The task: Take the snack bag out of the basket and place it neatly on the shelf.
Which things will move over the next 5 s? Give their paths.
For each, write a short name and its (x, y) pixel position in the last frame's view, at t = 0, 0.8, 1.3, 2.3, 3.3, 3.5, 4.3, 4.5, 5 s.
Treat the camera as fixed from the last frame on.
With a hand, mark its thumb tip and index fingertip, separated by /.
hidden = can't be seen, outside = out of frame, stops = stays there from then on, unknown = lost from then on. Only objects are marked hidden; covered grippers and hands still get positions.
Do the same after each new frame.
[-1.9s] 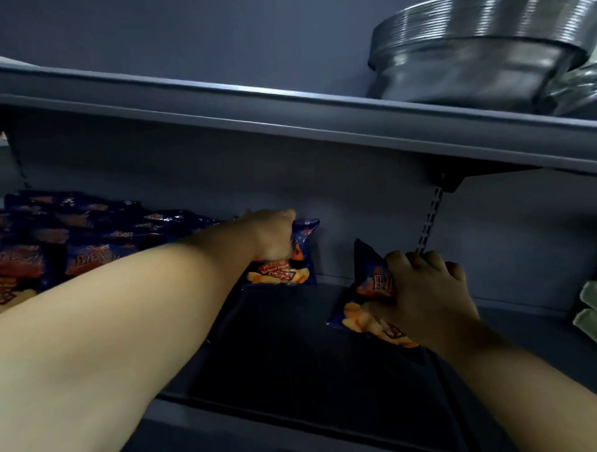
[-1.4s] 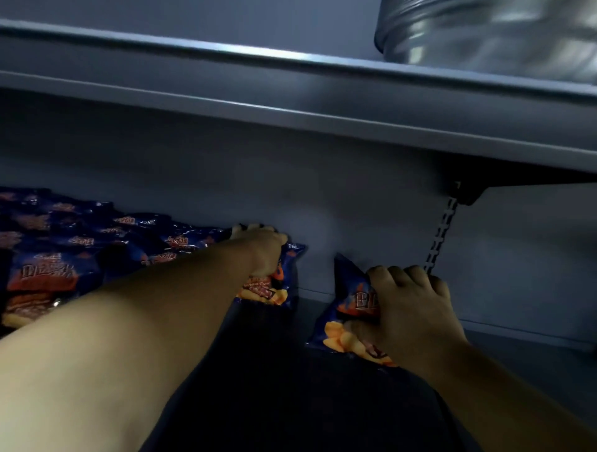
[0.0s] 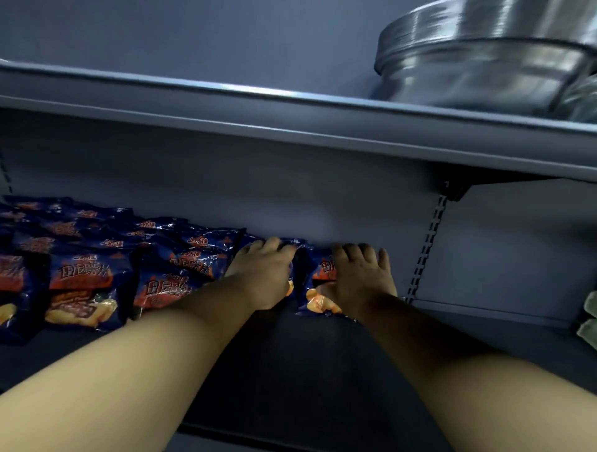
blue chip bag: (278, 268) (295, 249) stops
left hand: (290, 278)/(295, 240) (201, 432)/(216, 379) outside outside outside outside outside outside outside
right hand: (313, 281)/(333, 237) (221, 419)/(268, 376) outside outside outside outside outside outside outside

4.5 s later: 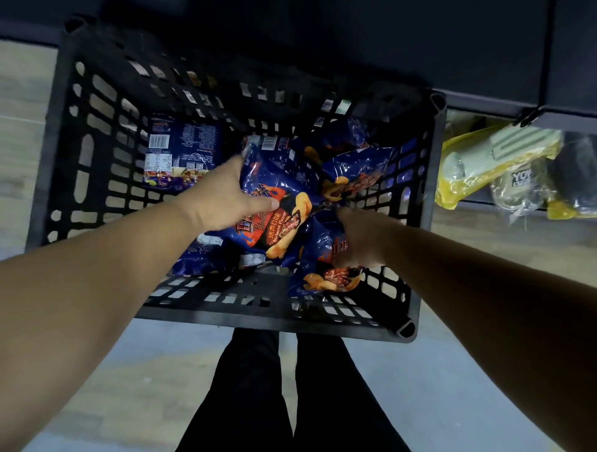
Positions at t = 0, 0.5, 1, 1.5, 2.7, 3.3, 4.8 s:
blue chip bag: (274, 211) (275, 205) (235, 153) hidden hidden hidden hidden
blue chip bag: (327, 255) (330, 248) (369, 174) hidden hidden hidden hidden
left hand: (280, 201)/(260, 169) (263, 211)/(254, 146) (229, 159)/(238, 78) unknown
right hand: (331, 265)/(337, 215) (326, 251)/(333, 218) (363, 165)/(369, 125) unknown

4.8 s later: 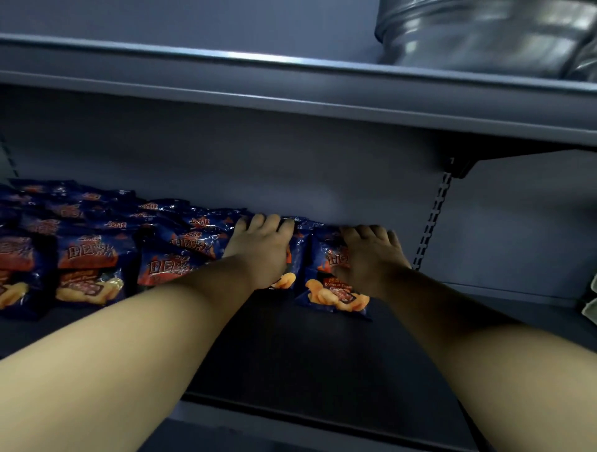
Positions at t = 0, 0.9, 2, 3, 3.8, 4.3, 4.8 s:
blue chip bag: (278, 256) (281, 245) stops
left hand: (281, 251)/(290, 213) (211, 376)/(212, 347) outside outside outside outside outside
right hand: (330, 264)/(342, 219) (235, 375)/(264, 333) outside outside outside unknown

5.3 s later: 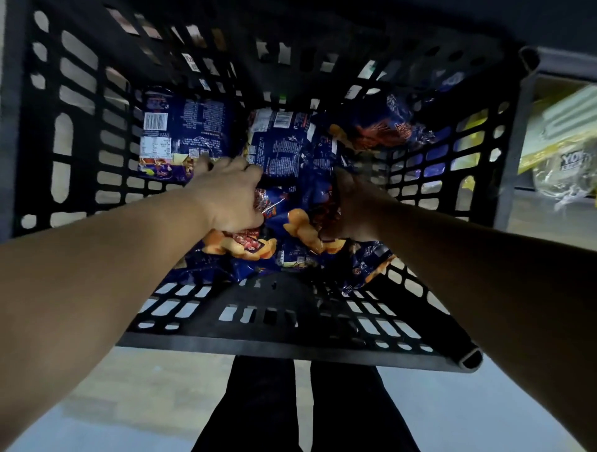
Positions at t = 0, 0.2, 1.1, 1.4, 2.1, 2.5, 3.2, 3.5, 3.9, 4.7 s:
left hand: (263, 214)/(259, 169) (264, 213)/(254, 183) unknown

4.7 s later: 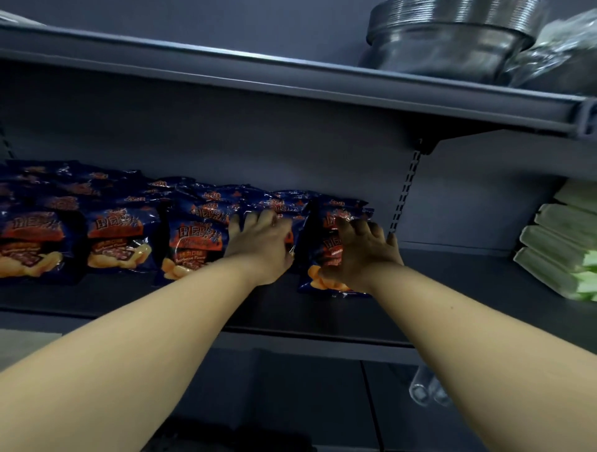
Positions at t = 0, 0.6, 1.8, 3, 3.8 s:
left hand: (292, 248)/(290, 215) (290, 287)/(286, 264) outside outside outside
right hand: (315, 268)/(338, 211) (318, 288)/(327, 264) outside outside outside

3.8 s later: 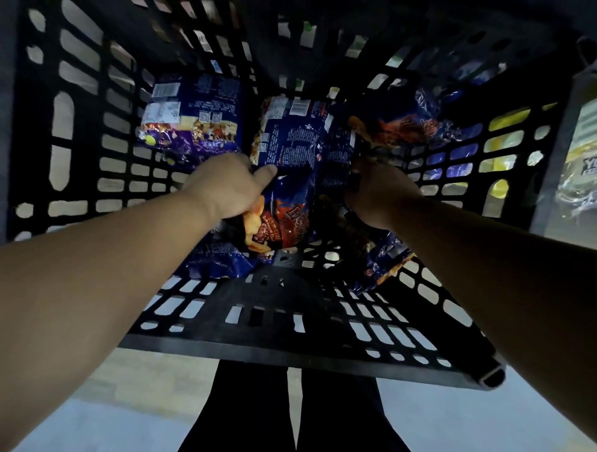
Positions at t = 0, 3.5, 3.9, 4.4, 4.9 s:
blue chip bag: (280, 211) (277, 203) (327, 190) hidden hidden
blue chip bag: (340, 166) (364, 196) (455, 187) hidden hidden
left hand: (275, 165)/(251, 181) (263, 200)/(259, 168) (306, 169)/(274, 94) unknown
right hand: (346, 189)/(351, 168) (362, 202)/(357, 176) (474, 183)/(466, 116) unknown

